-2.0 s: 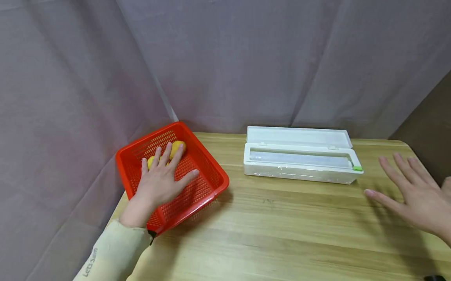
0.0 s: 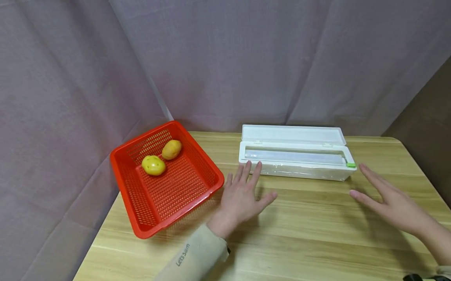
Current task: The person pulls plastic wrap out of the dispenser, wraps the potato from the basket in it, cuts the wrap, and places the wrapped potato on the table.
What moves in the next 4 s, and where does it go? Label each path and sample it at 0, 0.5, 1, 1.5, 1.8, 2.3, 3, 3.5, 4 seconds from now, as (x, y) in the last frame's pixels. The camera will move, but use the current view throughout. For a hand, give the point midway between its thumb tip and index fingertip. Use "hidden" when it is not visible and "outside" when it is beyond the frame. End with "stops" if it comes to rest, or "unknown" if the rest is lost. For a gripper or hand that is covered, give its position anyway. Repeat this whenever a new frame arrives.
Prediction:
left hand: (275, 176) (268, 177) (262, 172) (261, 169) (261, 169) (260, 168) (258, 167) (258, 166) (258, 159)
right hand: (363, 176) (361, 177) (362, 178) (359, 178) (355, 177) (348, 177) (348, 178) (349, 175) (352, 166)

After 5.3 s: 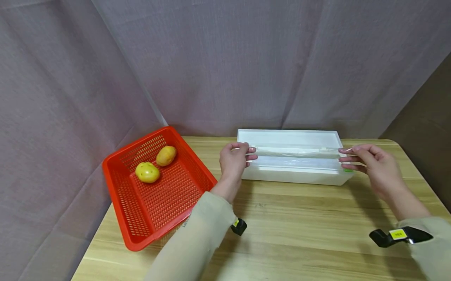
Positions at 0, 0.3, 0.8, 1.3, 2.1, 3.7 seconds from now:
clear plastic wrap sheet: (297, 155) (297, 151) (300, 144) (301, 141) (303, 136) (307, 191)
left hand: (254, 145) (252, 140) (252, 128) (251, 121) (248, 114) (245, 199)
right hand: (356, 149) (362, 145) (373, 135) (383, 127) (410, 119) unknown

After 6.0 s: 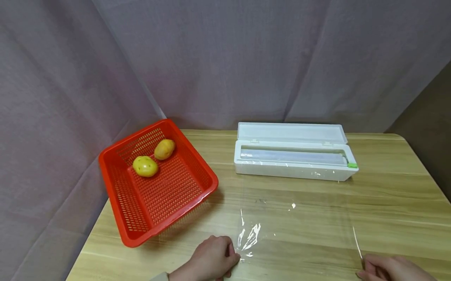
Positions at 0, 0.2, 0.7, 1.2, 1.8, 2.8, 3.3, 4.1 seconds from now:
left hand: (243, 258) (243, 254) (248, 242) (248, 241) (250, 235) (234, 197) (195, 161) (173, 155)
right hand: (371, 275) (371, 272) (369, 255) (341, 229) (333, 228) stops

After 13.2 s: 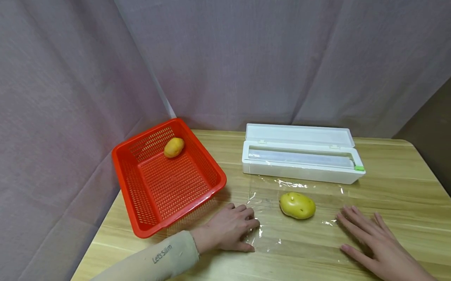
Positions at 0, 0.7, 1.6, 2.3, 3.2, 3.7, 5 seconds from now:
clear plastic wrap sheet: (298, 215) (298, 213) (297, 210) (297, 207) (296, 197) stops
left hand: (262, 237) (262, 237) (256, 243) (258, 229) (260, 198) (262, 190) (265, 193)
right hand: (345, 228) (344, 253) (337, 258) (341, 244) (350, 215) (344, 204) (337, 205)

